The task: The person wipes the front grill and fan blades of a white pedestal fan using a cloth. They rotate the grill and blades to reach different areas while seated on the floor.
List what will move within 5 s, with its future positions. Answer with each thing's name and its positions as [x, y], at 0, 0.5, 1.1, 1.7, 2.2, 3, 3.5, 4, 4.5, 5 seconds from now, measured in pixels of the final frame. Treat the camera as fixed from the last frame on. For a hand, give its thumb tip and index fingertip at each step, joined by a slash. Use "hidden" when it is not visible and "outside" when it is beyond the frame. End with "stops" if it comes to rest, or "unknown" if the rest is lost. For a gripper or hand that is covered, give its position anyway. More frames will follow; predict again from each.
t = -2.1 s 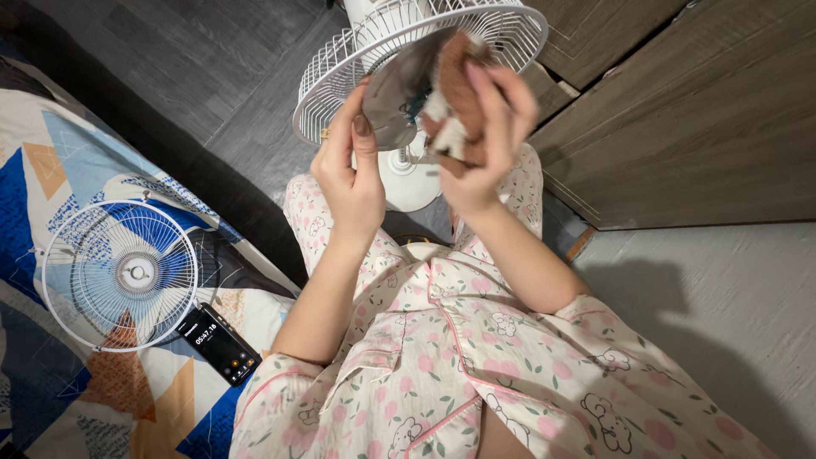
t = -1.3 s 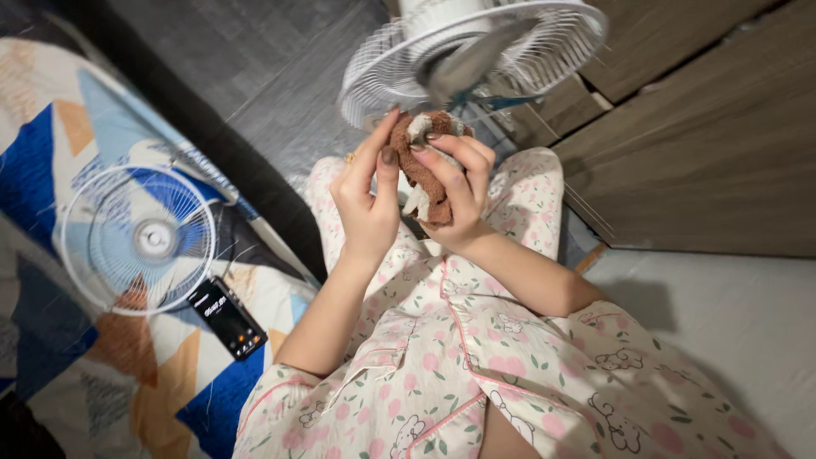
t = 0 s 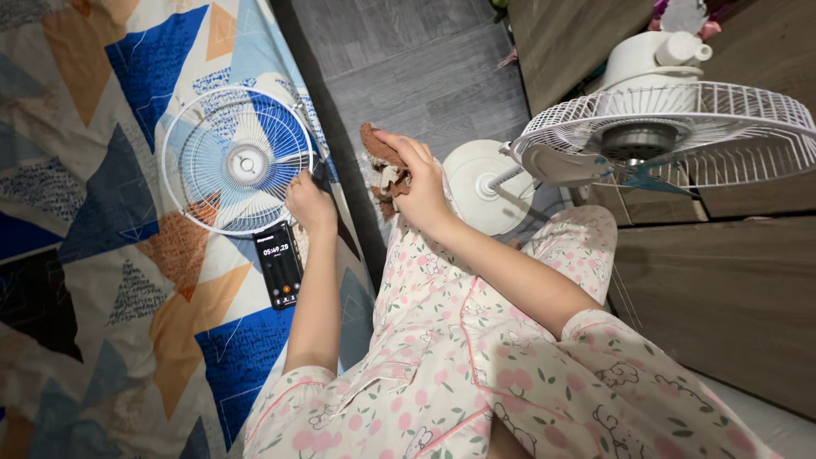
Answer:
white wire front fan grill: [241, 162] [262, 166] [415, 183] [533, 192] [533, 197] [509, 178] [514, 150] [495, 160] [486, 156] [542, 175]
brown and white cloth: [385, 172] [404, 167] [571, 168] [574, 198] [638, 142] [542, 106] [523, 132] [578, 114] [610, 113] [591, 133]
left hand: [309, 183]/[306, 168] [309, 166]/[303, 166] [324, 167]/[330, 176] [421, 147]/[427, 157] [446, 145]/[473, 163] [431, 143]/[456, 147] [428, 135]/[433, 146] [425, 138]/[413, 161] [386, 142]/[382, 165] [466, 145]/[470, 145]
right hand: [381, 185]/[377, 135] [406, 180]/[399, 129] [564, 196]/[635, 143] [539, 221]/[555, 191] [550, 145]/[578, 124] [536, 133]/[520, 104] [478, 173]/[473, 151] [521, 128]/[544, 113] [590, 112]/[624, 60] [560, 118]/[572, 92]

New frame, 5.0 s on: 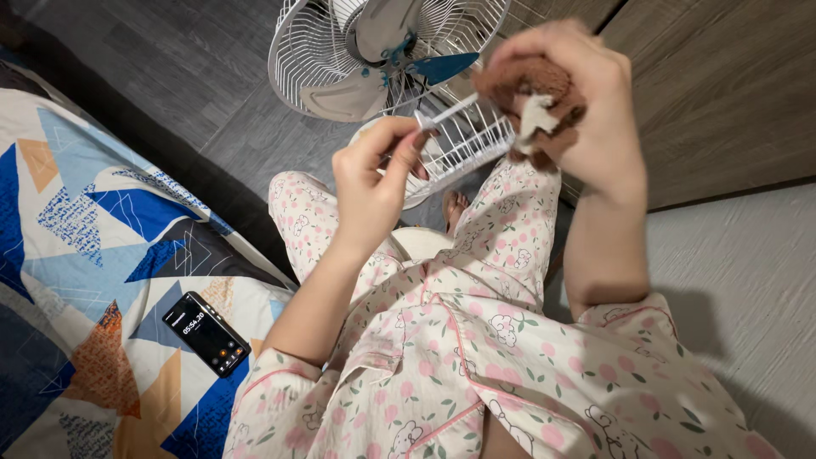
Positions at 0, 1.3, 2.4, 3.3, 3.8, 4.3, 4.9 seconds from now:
white wire front fan grill: [465, 143] [443, 158] [445, 104] [432, 116] [437, 99] [429, 99] [441, 104]
brown and white cloth: [533, 108] [470, 106] [474, 146] [516, 76] [490, 120] [484, 113] [617, 20]
left hand: [419, 134]/[424, 133] [399, 126]/[419, 126] [335, 108]/[361, 115] [335, 121]/[361, 124] [307, 125]/[337, 131] [299, 131]/[324, 130] [286, 151]/[306, 143]
right hand: [503, 97]/[509, 70] [437, 140]/[432, 95] [426, 167]/[436, 151] [495, 80]/[519, 32] [457, 131]/[471, 105] [445, 144]/[470, 98] outside

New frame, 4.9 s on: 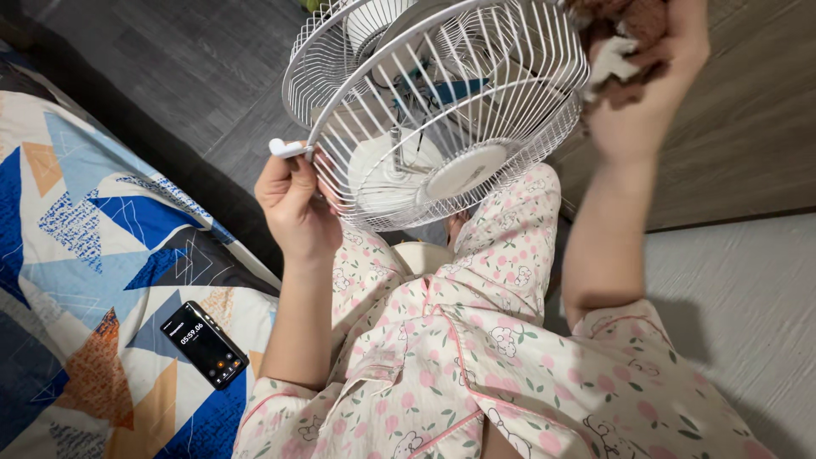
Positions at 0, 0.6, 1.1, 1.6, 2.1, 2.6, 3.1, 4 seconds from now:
white wire front fan grill: [449, 117] [447, 162] [443, 137] [450, 119] [449, 126] [445, 149] [438, 124] [435, 107]
brown and white cloth: [621, 45] [554, 120] [455, 143] [469, 159] [472, 157] [530, 100] [475, 165] [577, 56]
left hand: [295, 158]/[316, 151] [340, 157]/[341, 127] [385, 126]/[402, 120] [346, 124]/[404, 126] [351, 124]/[404, 135] [385, 144]/[388, 144] [321, 128]/[346, 134] [298, 142]/[329, 150]
right hand: [605, 25]/outside [546, 130]/[530, 92] [422, 140]/[418, 110] [400, 211]/[386, 192] [405, 200]/[391, 180] [500, 79]/[515, 66] [421, 171]/[432, 151] [585, 48]/outside

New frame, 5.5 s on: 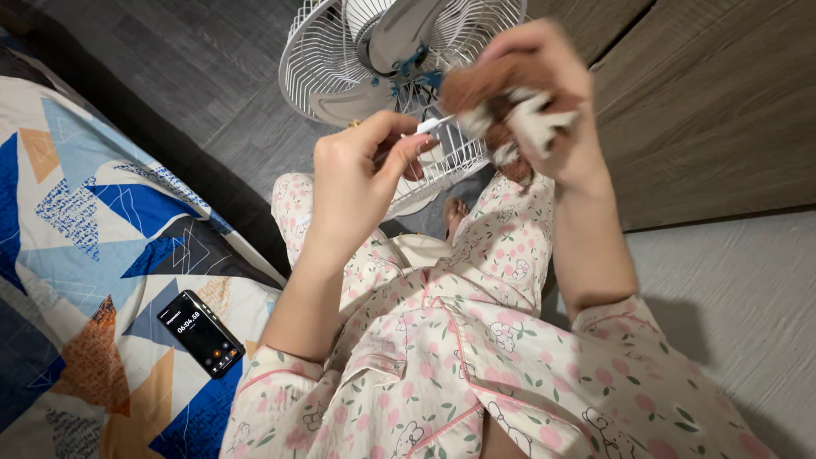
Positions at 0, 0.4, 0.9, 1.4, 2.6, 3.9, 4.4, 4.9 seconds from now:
white wire front fan grill: [453, 153] [450, 150] [436, 124] [420, 107] [437, 148] [422, 93] [419, 87] [409, 87]
brown and white cloth: [510, 108] [462, 162] [487, 92] [518, 72] [499, 103] [460, 148] [461, 125] [466, 120]
left hand: [424, 138]/[419, 132] [381, 127]/[391, 130] [346, 118]/[364, 117] [316, 115]/[339, 110] [374, 123]/[369, 102] [290, 107]/[303, 110] [283, 107]/[299, 110] [268, 117]/[283, 120]
right hand: [502, 104]/[496, 48] [416, 210]/[454, 142] [458, 128]/[489, 69] [492, 113]/[530, 47] [479, 125]/[466, 61] [437, 135]/[464, 113] [430, 112]/[459, 80] [439, 113]/[469, 88]

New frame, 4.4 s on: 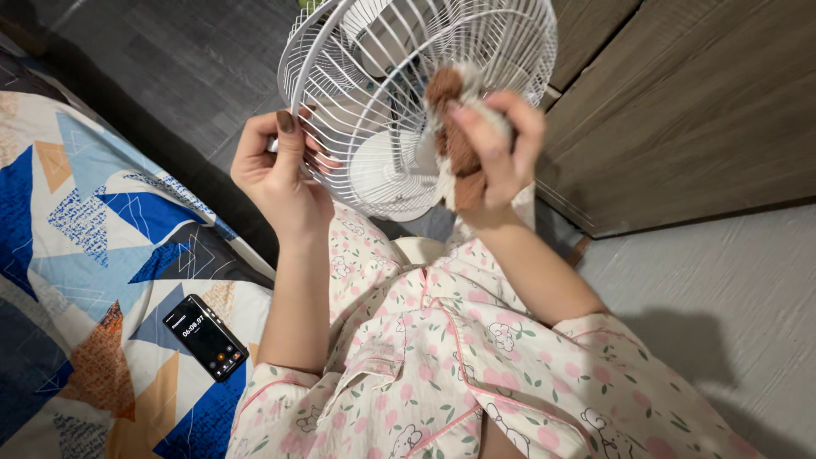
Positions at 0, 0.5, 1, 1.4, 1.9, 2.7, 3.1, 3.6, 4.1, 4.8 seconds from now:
white wire front fan grill: [418, 99] [409, 100] [401, 97] [399, 101] [397, 96] [405, 95] [403, 92] [419, 94] [380, 92] [404, 96]
brown and white cloth: [459, 138] [463, 132] [471, 112] [560, 51] [447, 139] [455, 152] [425, 198] [435, 171] [466, 172] [433, 188]
left hand: [285, 119]/[301, 122] [271, 130]/[285, 132] [261, 134]/[276, 134] [253, 133]/[270, 135] [257, 129]/[273, 132] [252, 135]/[262, 143] [253, 129]/[267, 140] [276, 131]/[288, 136] [233, 129]/[252, 132] [259, 129]/[273, 136]
right hand: [429, 124]/[457, 94] [437, 125]/[466, 101] [453, 145]/[479, 80] [548, 22]/outside [423, 128]/[439, 101] [423, 132]/[459, 110] [405, 187]/[415, 170] [411, 159]/[427, 132] [435, 146]/[453, 129] [412, 161]/[417, 135]

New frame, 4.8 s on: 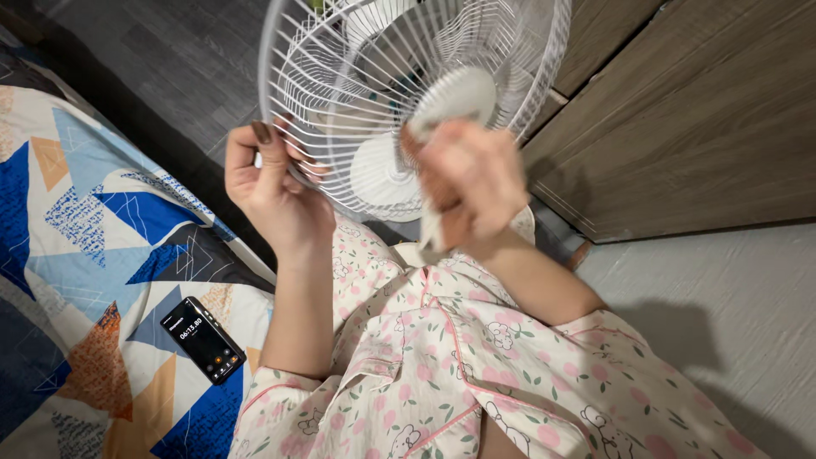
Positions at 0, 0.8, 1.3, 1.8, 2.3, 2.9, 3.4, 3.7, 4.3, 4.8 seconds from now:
white wire front fan grill: [412, 97] [415, 94] [401, 90] [414, 97] [422, 100] [402, 95] [403, 96] [392, 110] [435, 177] [497, 191]
brown and white cloth: [440, 191] [473, 133] [438, 202] [459, 164] [470, 157] [506, 149] [473, 167] [612, 90] [590, 184] [580, 264]
left hand: [263, 129]/[277, 135] [275, 136]/[288, 142] [255, 125]/[271, 129] [265, 132]/[282, 136] [278, 138]/[292, 141] [251, 141]/[259, 147] [257, 137]/[269, 143] [239, 145]/[249, 153] [319, 140]/[328, 130] [378, 134]/[450, 161]
right hand: [419, 164]/[426, 138] [431, 105]/[466, 83] [418, 182]/[427, 164] [436, 135]/[455, 114] [443, 129]/[466, 106] [490, 124]/[511, 103] [446, 141]/[460, 124] [637, 60]/[687, 23] [540, 203]/[521, 169] [538, 275]/[539, 250]

